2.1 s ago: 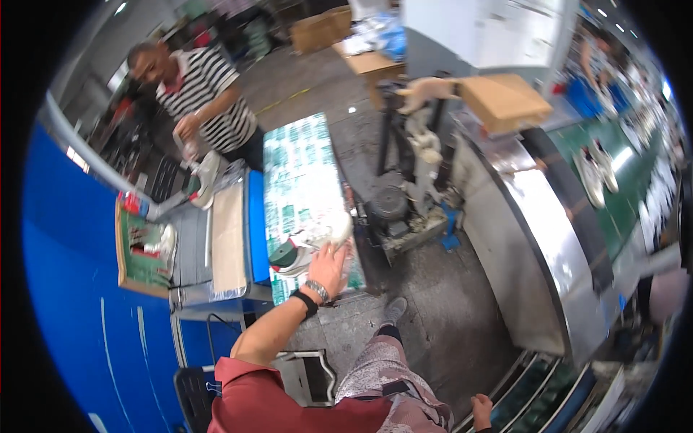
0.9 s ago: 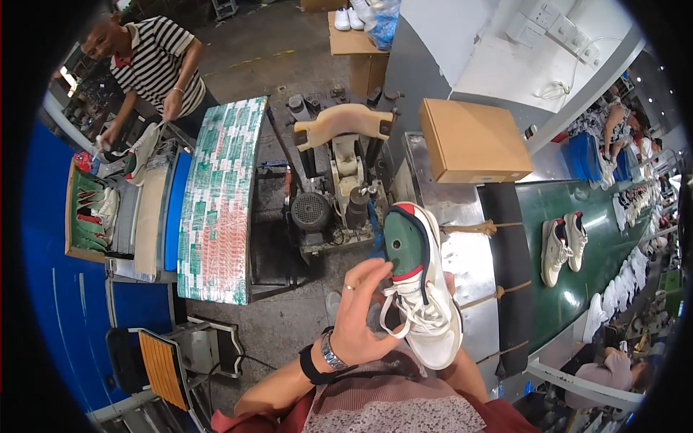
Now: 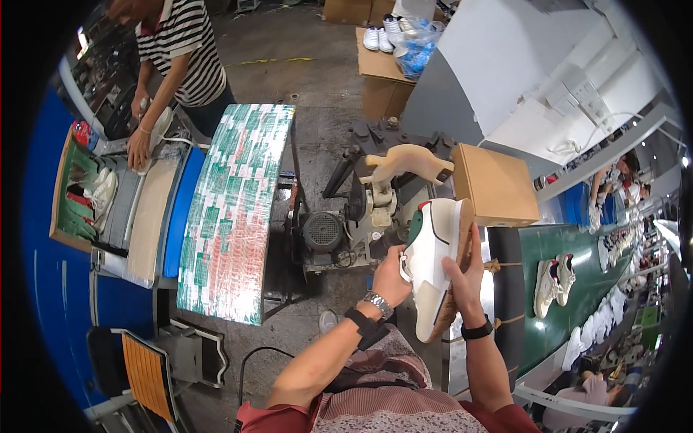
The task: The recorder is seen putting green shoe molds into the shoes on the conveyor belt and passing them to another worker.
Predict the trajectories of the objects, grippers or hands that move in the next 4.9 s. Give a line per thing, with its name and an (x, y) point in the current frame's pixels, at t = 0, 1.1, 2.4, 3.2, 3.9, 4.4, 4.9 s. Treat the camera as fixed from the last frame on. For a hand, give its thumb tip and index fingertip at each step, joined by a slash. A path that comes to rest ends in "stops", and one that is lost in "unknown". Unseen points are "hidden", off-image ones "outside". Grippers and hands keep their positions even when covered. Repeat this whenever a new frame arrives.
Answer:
white sneaker with red heel: (439, 268) (422, 301) (466, 359) (501, 346) (449, 321) stops
green shoe mold: (416, 225) hidden (499, 331) (479, 381) hidden hidden hidden
left hand: (411, 271)/(405, 247) (417, 265)/(436, 270) (420, 334)/(387, 315) (462, 334)/(466, 322) (283, 353)/(276, 347) (286, 351)/(277, 345) (274, 332)/(268, 325)
right hand: (449, 261)/(477, 223) (434, 275)/(468, 230) (518, 319)/(504, 310) (490, 365)/(502, 357) (485, 322)/(489, 319) (500, 288)/(497, 285) (451, 320)/(456, 313)

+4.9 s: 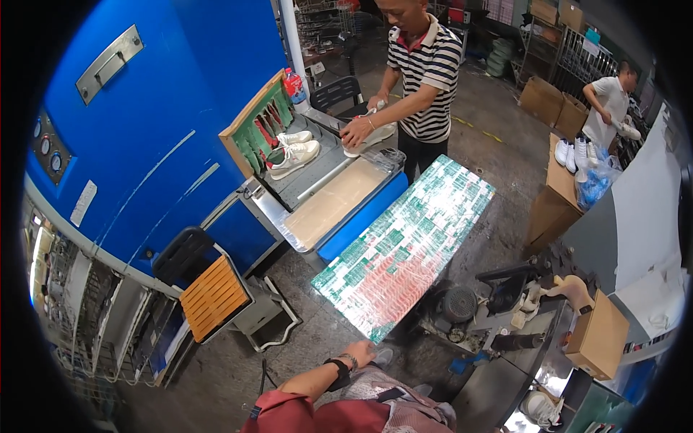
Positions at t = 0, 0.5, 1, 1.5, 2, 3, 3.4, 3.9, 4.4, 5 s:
white sneaker with red heel: (372, 135) (372, 135) (372, 135) (372, 135) (390, 277) (544, 378) (543, 360) (522, 356) (525, 366) (433, 377)
green shoe mold: hidden hidden (382, 151) hidden hidden (553, 340) hidden hidden hidden (523, 351)
left hand: (375, 355)/(372, 346) (374, 352)/(370, 346) (374, 347)/(372, 340) (407, 339)/(416, 328) (387, 283)/(387, 264) (514, 390)/(540, 355) (519, 386)/(527, 355) (522, 363)/(524, 364) (502, 381)/(498, 372) (420, 368)/(426, 353)
right hand: (498, 429)/(504, 426) (474, 419)/(478, 414) (461, 417)/(464, 411) (450, 430)/(453, 426) outside (550, 370)/(580, 351) (536, 359)/(573, 330) (527, 366)/(570, 341) (527, 384)/(556, 370) (533, 353)/(514, 332)

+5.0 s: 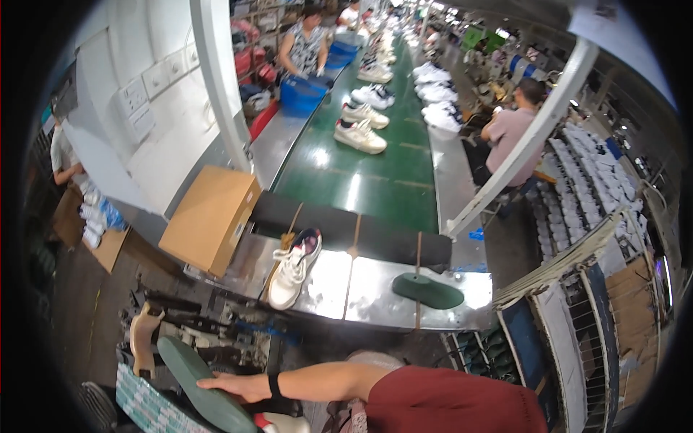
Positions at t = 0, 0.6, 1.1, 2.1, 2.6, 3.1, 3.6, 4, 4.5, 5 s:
white sneaker with red heel: (292, 270) (292, 270) (293, 261) (356, 188) (351, 185) (351, 185) (351, 185) (349, 186) (349, 155) (349, 155)
white sneaker with red heel: (281, 424) (310, 336) (328, 266) (361, 158) (351, 144) stops
green shoe mold: (428, 291) (428, 291) (419, 292) (448, 275) (480, 212) (450, 220) (459, 221) stops
green shoe mold: (206, 385) (385, 254) (446, 276) (466, 265) (493, 208) (463, 210) (472, 211) stops
left hand: outside (301, 350)/(281, 329) (321, 280)/(318, 265) (344, 166)/(330, 168) (341, 318)/(334, 320) (328, 341)/(319, 344) (325, 367)/(316, 371) (325, 399)/(324, 405) (335, 409)/(335, 416) (293, 428)/(289, 428)
right hand: (199, 382)/(198, 385) (394, 280)/(398, 249) (437, 295)/(442, 274) (456, 277)/(466, 276) (486, 220)/(492, 219) (463, 212)/(464, 209) (412, 235)/(411, 235) (343, 213)/(346, 212) (332, 202)/(336, 187) (333, 290)/(332, 288)

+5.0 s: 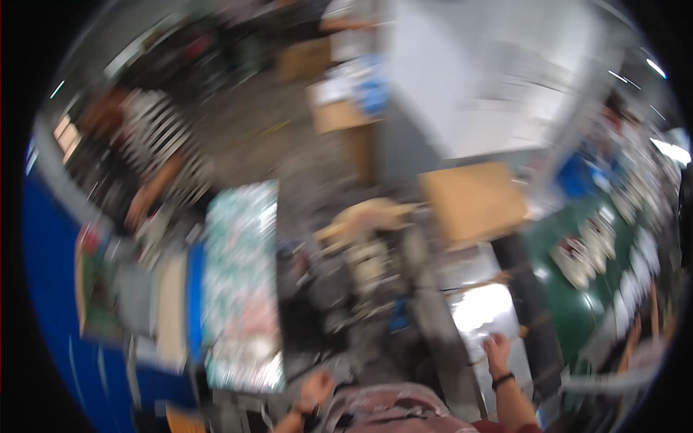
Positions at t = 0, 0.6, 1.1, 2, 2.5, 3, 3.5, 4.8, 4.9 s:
white sneaker with red heel: hidden (246, 350) (428, 376) (406, 303) (398, 301) (404, 320) (346, 396) (489, 327) (489, 327)
green shoe mold: hidden hidden (385, 351) hidden hidden hidden (397, 314) (512, 369) (510, 368)
left hand: (333, 381)/(328, 376) (236, 354)/(233, 340) (394, 378)/(415, 360) (392, 328)/(375, 297) (380, 314)/(401, 312) (385, 327)/(403, 325) (321, 413)/(318, 395) (418, 371)/(414, 353) (387, 380)/(378, 366)
right hand: (487, 340)/(487, 337) (441, 388)/(443, 383) (439, 350)/(411, 348) (385, 297)/(411, 246) (387, 303)/(414, 256) (397, 329)/(436, 283) (406, 290)/(370, 298) (503, 375)/(515, 365) (505, 374)/(519, 364)

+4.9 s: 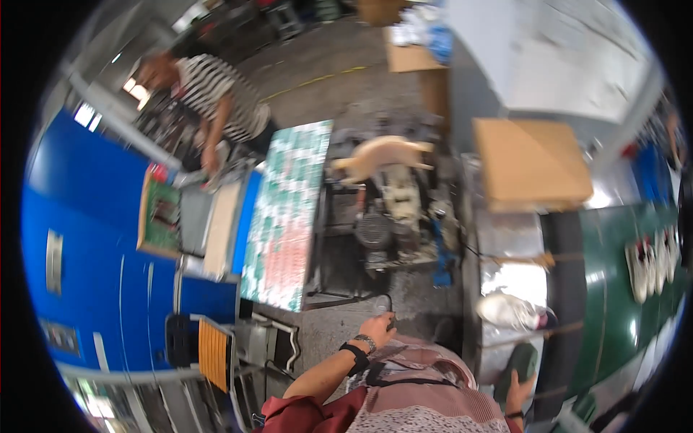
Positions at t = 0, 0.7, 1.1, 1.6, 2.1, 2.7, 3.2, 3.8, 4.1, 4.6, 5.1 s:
white sneaker with red heel: (190, 188) (190, 188) (257, 257) (259, 352) (338, 272) (339, 252) (331, 257) (311, 286) (308, 307) (246, 393) (574, 350)
green shoe mold: hidden hidden hidden (357, 291) hidden hidden hidden hidden (375, 223) (400, 277) (619, 359)
left hand: (394, 331)/(392, 315) (300, 277)/(301, 258) (268, 273)/(268, 262) (385, 331)/(411, 315) (409, 281)/(394, 234) (414, 272)/(386, 228) (388, 258)/(402, 251) (381, 258)/(420, 249) (360, 266)/(390, 276) (368, 352)/(369, 335) (477, 341)/(486, 311)
right hand: (515, 374)/(533, 368) (475, 382)/(489, 373) (448, 393)/(461, 389) (453, 310)/(422, 302) (410, 237)/(455, 198) (397, 222)/(428, 172) (381, 246)/(419, 199) (381, 278)/(419, 246) (426, 253)/(408, 254) (451, 291)/(448, 253) (550, 378)/(579, 372)

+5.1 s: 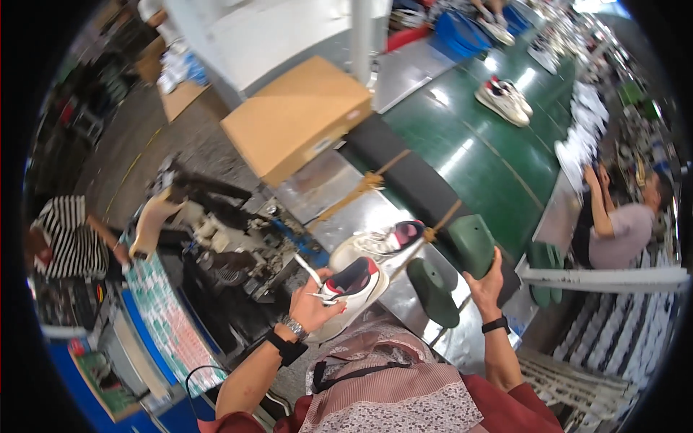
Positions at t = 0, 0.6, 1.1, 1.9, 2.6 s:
white sneaker with red heel: (374, 244) (374, 244) (386, 234) (470, 150) (503, 154)
white sneaker with red heel: (346, 297) (395, 269) (391, 271) (483, 132) (512, 100)
green shoe mold: (433, 292) (433, 292) (445, 304) (473, 348) (521, 331)
green shoe mold: (473, 246) (458, 287) (472, 309) (496, 346) (545, 328)
left hand: (344, 306)/(330, 276) (383, 282)/(385, 266) (389, 285)/(383, 263) (469, 129)/(458, 110) (540, 142)/(527, 105)
right hand: (465, 274)/(493, 247) (423, 292)/(441, 277) (446, 312)/(459, 304) (480, 350)/(489, 350) (530, 333)/(538, 338)

